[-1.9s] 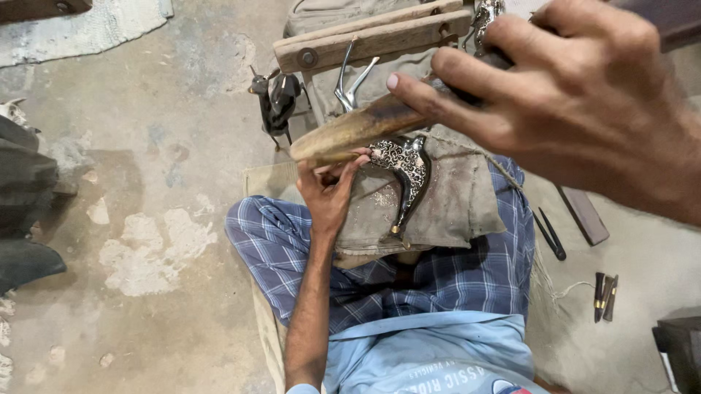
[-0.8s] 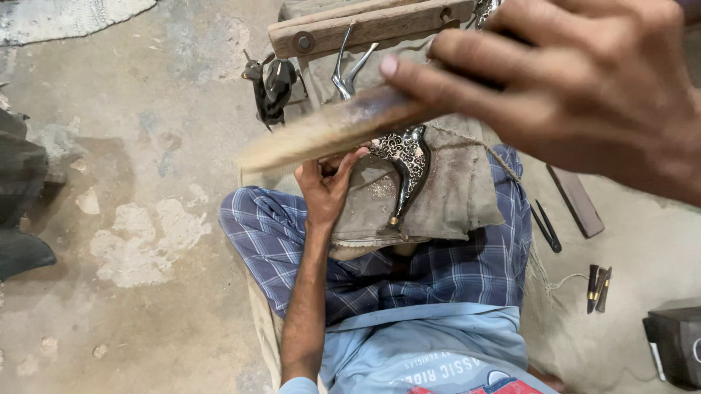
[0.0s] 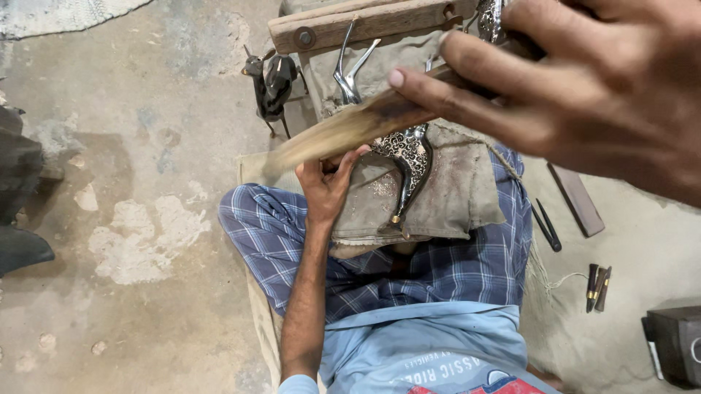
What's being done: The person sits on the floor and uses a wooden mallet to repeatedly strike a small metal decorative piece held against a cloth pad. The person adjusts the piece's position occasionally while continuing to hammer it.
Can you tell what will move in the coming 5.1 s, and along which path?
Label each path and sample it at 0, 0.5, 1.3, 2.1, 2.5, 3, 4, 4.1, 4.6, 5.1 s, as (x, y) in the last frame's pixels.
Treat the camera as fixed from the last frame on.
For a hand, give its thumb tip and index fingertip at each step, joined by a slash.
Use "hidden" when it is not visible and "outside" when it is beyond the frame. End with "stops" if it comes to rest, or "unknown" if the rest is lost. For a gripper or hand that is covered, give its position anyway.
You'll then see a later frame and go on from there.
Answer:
flat wooden mallet stick: (471, 79) (472, 80) (465, 84) (475, 83) (477, 71) (495, 36) (442, 52) (438, 47) (433, 57) (425, 65)
small engraving chisel: hidden hidden hidden hidden (319, 151) (326, 135) (326, 140) stops
left hand: (351, 152)/(338, 142) (353, 152)/(337, 135) (355, 151)/(339, 141) (354, 152)/(341, 144) (339, 146)/(303, 140) (351, 140)/(322, 126) (351, 142)/(320, 130) (352, 142)/(322, 132) (351, 143)/(321, 129) (352, 143)/(326, 124)
right hand: (478, 93)/(414, 81) (479, 82)/(412, 68) (475, 85)/(412, 69) (487, 88)/(422, 78) (491, 76)/(432, 54) (493, 53)/(436, 37) (438, 51)/(378, 42) (431, 54)/(375, 45) (419, 64)/(349, 46) (442, 69)/(374, 48)

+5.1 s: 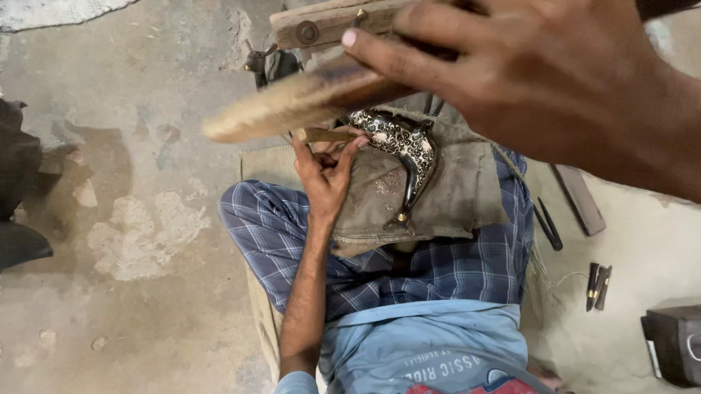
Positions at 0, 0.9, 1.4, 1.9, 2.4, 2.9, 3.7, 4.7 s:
flat wooden mallet stick: (433, 57) (441, 57) (440, 47) (405, 57) (384, 59) (371, 55) (652, 118) (590, 173)
small engraving chisel: (330, 135) (332, 133) (327, 133) (321, 137) hidden hidden (255, 211) (451, 146)
left hand: (354, 138)/(328, 117) (356, 134)/(341, 121) (352, 134)/(324, 121) (352, 136)/(329, 129) (344, 136)/(321, 116) (345, 135)/(308, 100) (279, 221)/(245, 201) (450, 172)/(452, 128)
right hand: (450, 61)/(381, 39) (471, 66)/(385, 52) (486, 37)/(387, 44) (390, 72)/(357, 30) (313, 110)/(319, 64) (332, 96)/(329, 62) (598, 184)/(620, 151) (568, 192)/(595, 143)

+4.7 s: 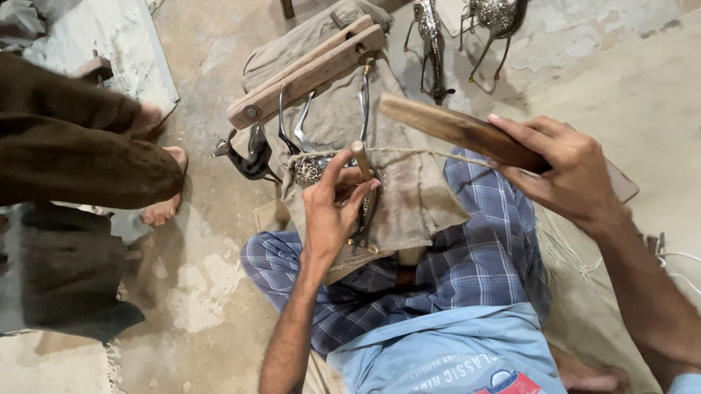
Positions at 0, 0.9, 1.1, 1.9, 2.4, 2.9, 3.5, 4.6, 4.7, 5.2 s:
flat wooden mallet stick: (506, 146) (488, 124) (485, 128) (501, 140) (486, 136) (476, 138) (477, 141) (478, 143) (478, 138) (477, 149)
small engraving chisel: (363, 162) (362, 162) (361, 164) (364, 167) (362, 173) (363, 177) (364, 178) (361, 182) stops
left hand: (373, 185)/(354, 147) (363, 183)/(352, 150) (362, 184)/(351, 151) (362, 191)/(353, 156) (363, 192)/(355, 159) (365, 196)/(356, 164) (364, 199)/(356, 164) (361, 206)/(351, 169) stops
right hand: (496, 170)/(494, 116) (498, 136)/(472, 105) (492, 138)/(467, 111) (490, 146)/(472, 114) (492, 156)/(476, 112) (495, 157)/(467, 121) (493, 156)/(470, 116) (491, 153)/(465, 116) (489, 153)/(460, 125) (485, 156)/(457, 125)

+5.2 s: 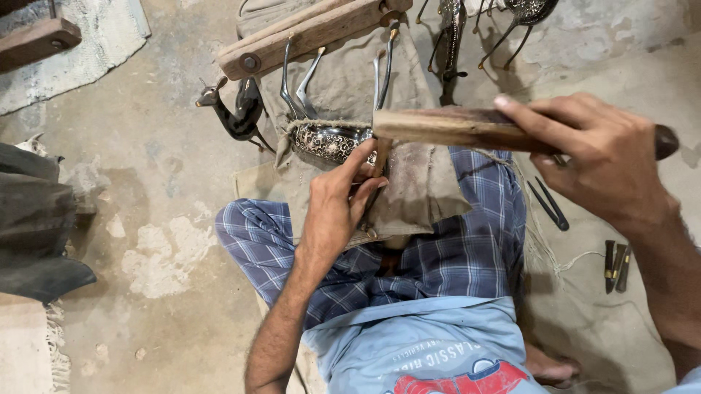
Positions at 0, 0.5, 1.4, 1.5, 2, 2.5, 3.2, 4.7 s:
flat wooden mallet stick: (524, 131) (526, 128) (524, 126) (525, 113) (516, 115) (514, 118) (523, 109) (527, 99)
small engraving chisel: (381, 156) (382, 157) (377, 159) (377, 156) (372, 157) (372, 160) (366, 159) (376, 156)
right hand: (528, 140)/(509, 100) (535, 141)/(520, 101) (536, 137)/(508, 97) (534, 141)/(514, 88) (532, 132)/(498, 82) (533, 139)/(493, 85) (550, 137)/(511, 75) (557, 133)/(507, 63)

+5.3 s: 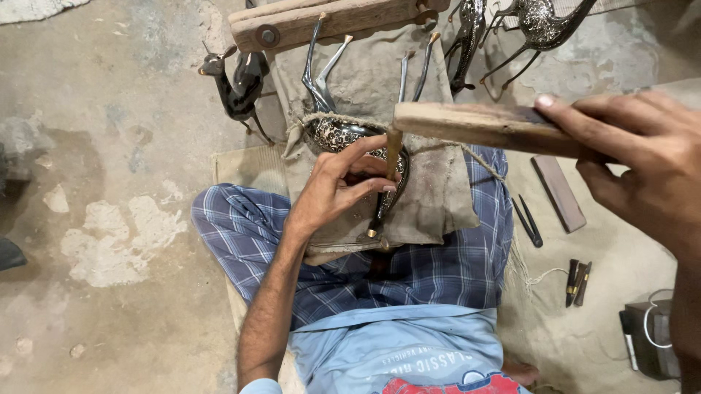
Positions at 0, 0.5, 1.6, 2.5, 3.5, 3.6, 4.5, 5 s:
flat wooden mallet stick: (553, 131) (557, 129) (552, 112) (545, 95) (535, 109) (533, 102) (526, 98) (521, 91)
small engraving chisel: (392, 153) (391, 153) (389, 144) (384, 139) (376, 137) (377, 134) (372, 131) (371, 129)
left hand: (388, 185)/(390, 136) (391, 183)/(393, 134) (391, 176)/(386, 128) (388, 169)/(380, 123) (385, 163)/(370, 119) (385, 162)/(370, 118) (381, 158)/(364, 117) (380, 157)/(362, 115)
right hand: (581, 155)/(552, 93) (585, 151)/(556, 95) (585, 145)/(542, 79) (585, 133)/(551, 69) (582, 128)/(532, 67) (580, 123)/(533, 58) (581, 119)/(521, 61) (566, 109)/(511, 49)

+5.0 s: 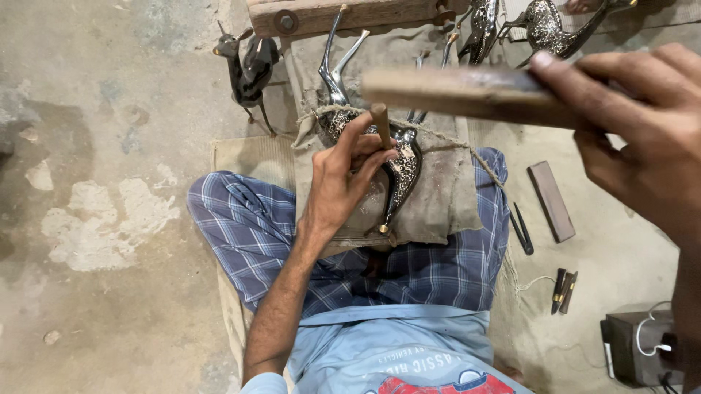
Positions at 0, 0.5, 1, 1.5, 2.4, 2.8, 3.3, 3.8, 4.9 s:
flat wooden mallet stick: (542, 98) (539, 95) (544, 106) (569, 102) (535, 110) (536, 114) (537, 119) (549, 119) (573, 89)
small engraving chisel: (382, 127) (379, 129) (378, 134) (370, 138) (368, 142) (375, 145) (374, 143) (379, 138) (383, 130)
left hand: (388, 156)/(375, 112) (382, 154)/(373, 112) (380, 154)/(374, 120) (376, 156)/(366, 123) (378, 154)/(369, 122) (377, 157)/(373, 132) (379, 155)/(376, 136) (382, 157)/(378, 129) (385, 156)/(378, 113)
right hand: (582, 120)/(539, 56) (579, 116)/(546, 60) (589, 132)/(547, 80) (570, 136)/(586, 68) (572, 121)/(530, 82) (593, 129)/(538, 86) (584, 130)/(539, 84) (592, 130)/(553, 90) (590, 118)/(578, 44)

